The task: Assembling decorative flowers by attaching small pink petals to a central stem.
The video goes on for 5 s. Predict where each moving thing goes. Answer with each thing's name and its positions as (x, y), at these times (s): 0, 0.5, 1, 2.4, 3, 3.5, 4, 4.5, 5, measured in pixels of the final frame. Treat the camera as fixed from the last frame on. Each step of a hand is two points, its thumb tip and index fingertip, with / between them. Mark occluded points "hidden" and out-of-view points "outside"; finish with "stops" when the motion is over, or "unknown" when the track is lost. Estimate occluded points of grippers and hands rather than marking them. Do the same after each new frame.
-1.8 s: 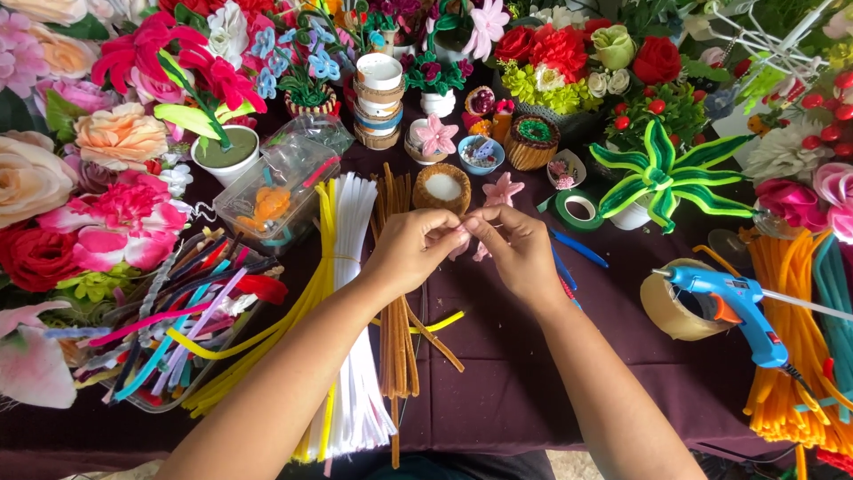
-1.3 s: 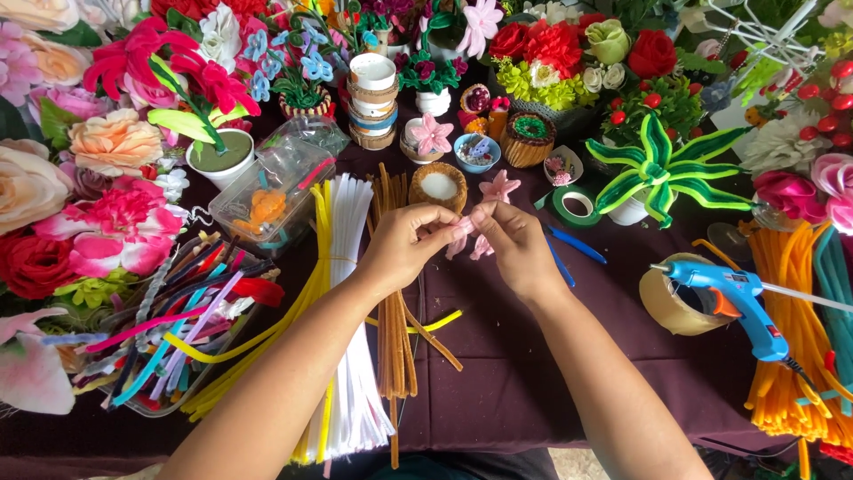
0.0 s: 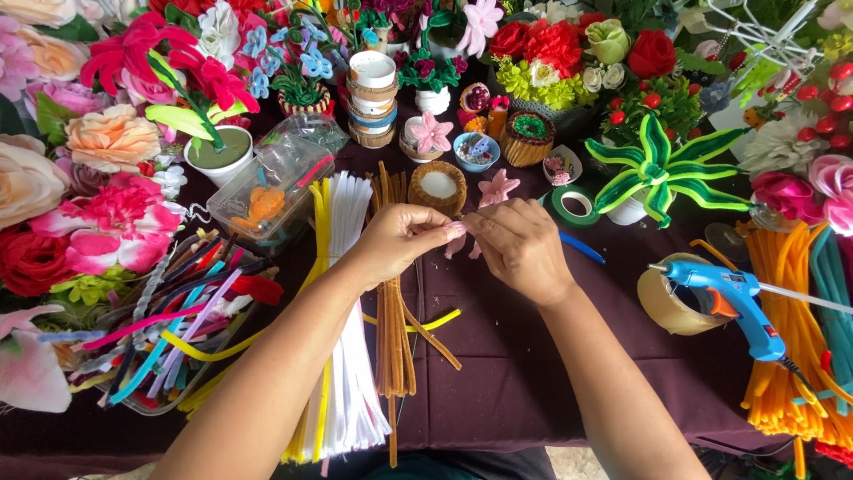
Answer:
pink petal on thin wire stem: (456, 228) (465, 218) (467, 215) (443, 200) (456, 206) (470, 221) (471, 228) (476, 231) (475, 235)
left hand: (460, 234)/(464, 235) (460, 227)/(460, 220) (456, 222)/(457, 209) (455, 219)/(454, 216) (462, 225)/(459, 222) (462, 232)/(457, 227) (461, 233)/(460, 233) (469, 235)/(466, 232) (467, 240)/(461, 239)
right hand: (468, 221)/(468, 223) (468, 214)/(465, 227) (472, 214)/(467, 226) (460, 223)/(461, 221) (489, 203)/(475, 212) (476, 207)/(469, 228) (480, 213)/(480, 229) stops

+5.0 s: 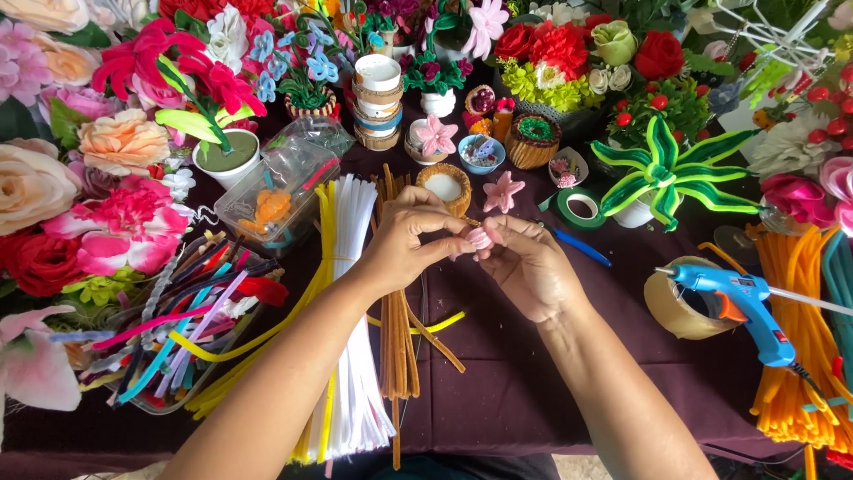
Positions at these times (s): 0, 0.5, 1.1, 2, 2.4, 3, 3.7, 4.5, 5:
pink petal on thin wire stem: (478, 239) (480, 235) (476, 229) (475, 231) (471, 230) (472, 232) (478, 234) (461, 228) (464, 233)
left hand: (470, 244)/(465, 243) (474, 243)/(468, 244) (467, 241)/(462, 241) (482, 251)/(483, 255) (475, 243)/(475, 253) (477, 249)/(473, 258) (481, 253)/(477, 260) (465, 227)/(465, 224) (468, 230)/(474, 236)
right hand: (485, 223)/(484, 234) (487, 218)/(483, 231) (477, 215)/(472, 230) (484, 218)/(477, 215) (479, 221)/(470, 204) (479, 219)/(467, 212) (488, 220)/(477, 215) (463, 231)/(462, 236) (468, 228)/(467, 238)

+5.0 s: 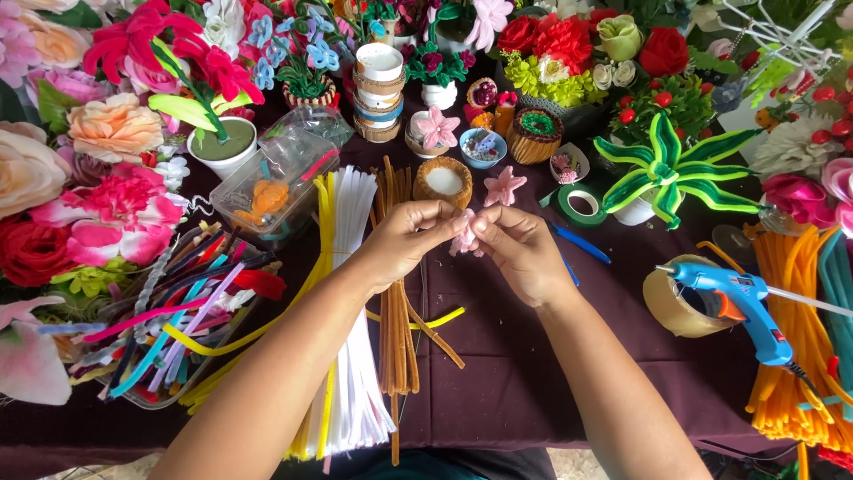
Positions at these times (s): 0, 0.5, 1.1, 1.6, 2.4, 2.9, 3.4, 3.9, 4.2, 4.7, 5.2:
left hand: (471, 224)/(477, 230) (475, 226)/(480, 232) (470, 226)/(475, 228) (461, 222)/(465, 224) (465, 234)/(460, 216) (470, 232)/(465, 227) (472, 236)/(469, 235) (467, 234)/(465, 232) (473, 232)/(467, 238) (477, 231)/(475, 241) (485, 243)/(488, 249)
right hand: (471, 222)/(470, 232) (475, 219)/(468, 228) (471, 225)/(462, 228) (469, 214)/(465, 220) (489, 206)/(483, 221) (485, 207)/(479, 223) (486, 214)/(484, 233) (490, 211)/(484, 230) (496, 218)/(490, 221) (483, 218)/(477, 200) (482, 212)/(480, 206)

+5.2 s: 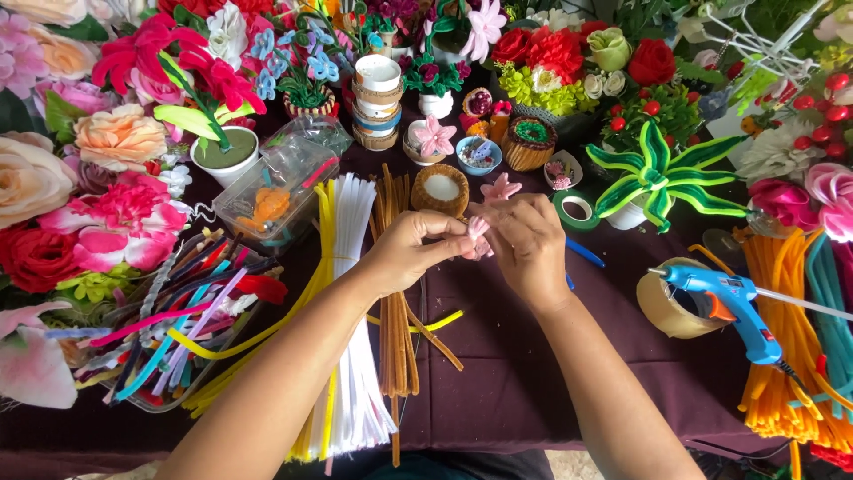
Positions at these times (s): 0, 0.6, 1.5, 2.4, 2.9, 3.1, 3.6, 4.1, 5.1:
pink petal on thin wire stem: (477, 228) (482, 231) (456, 202) stops
small pink pipe-cleaner petal: hidden hidden (454, 252) (480, 224) (478, 226) (475, 221) (484, 215) (488, 206) (480, 208)
left hand: (482, 246)/(485, 252) (481, 242)/(479, 247) (460, 220)/(461, 218) (461, 226)/(463, 220) (469, 231)/(467, 223) (464, 225)/(462, 216) stops
right hand: (478, 216)/(476, 211) (484, 219)/(477, 213) (453, 252)/(459, 243) (473, 229)/(470, 220) (490, 216)/(479, 227) (488, 212)/(480, 224) (477, 218)/(474, 219) (491, 208)/(486, 215) (474, 216)/(471, 221)

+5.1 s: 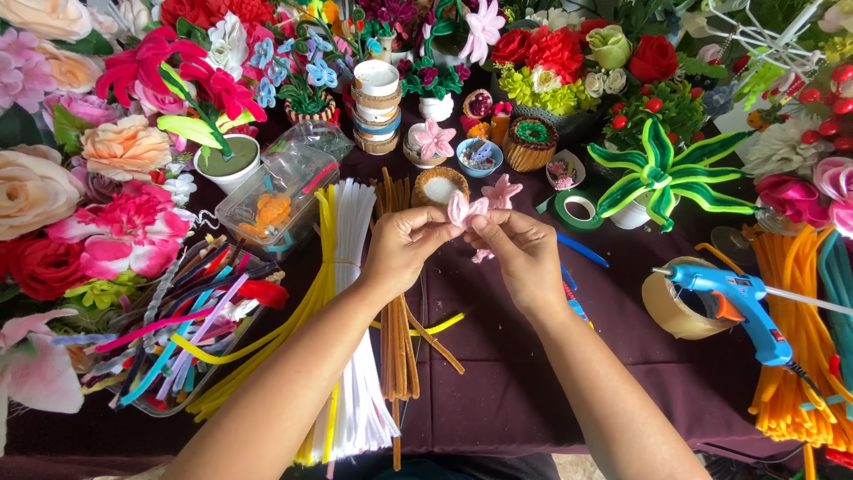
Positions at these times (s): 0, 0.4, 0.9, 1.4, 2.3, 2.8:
pink petal on thin wire stem: (457, 209) (462, 214) (454, 228) (441, 217) (476, 239) (483, 237)
small pink pipe-cleaner petal: (477, 211) (480, 217) (466, 240) (459, 252) (441, 275) (441, 275)
left hand: (462, 226)/(466, 221) (465, 231)/(469, 227) (456, 245)/(460, 241) (448, 233)/(450, 222) (475, 259)/(475, 249) (471, 246)/(472, 241)
right hand: (471, 219)/(469, 223) (480, 213)/(476, 209) (466, 224)/(466, 224) (462, 243)/(461, 234) (483, 227)/(481, 239) (492, 232)/(485, 235)

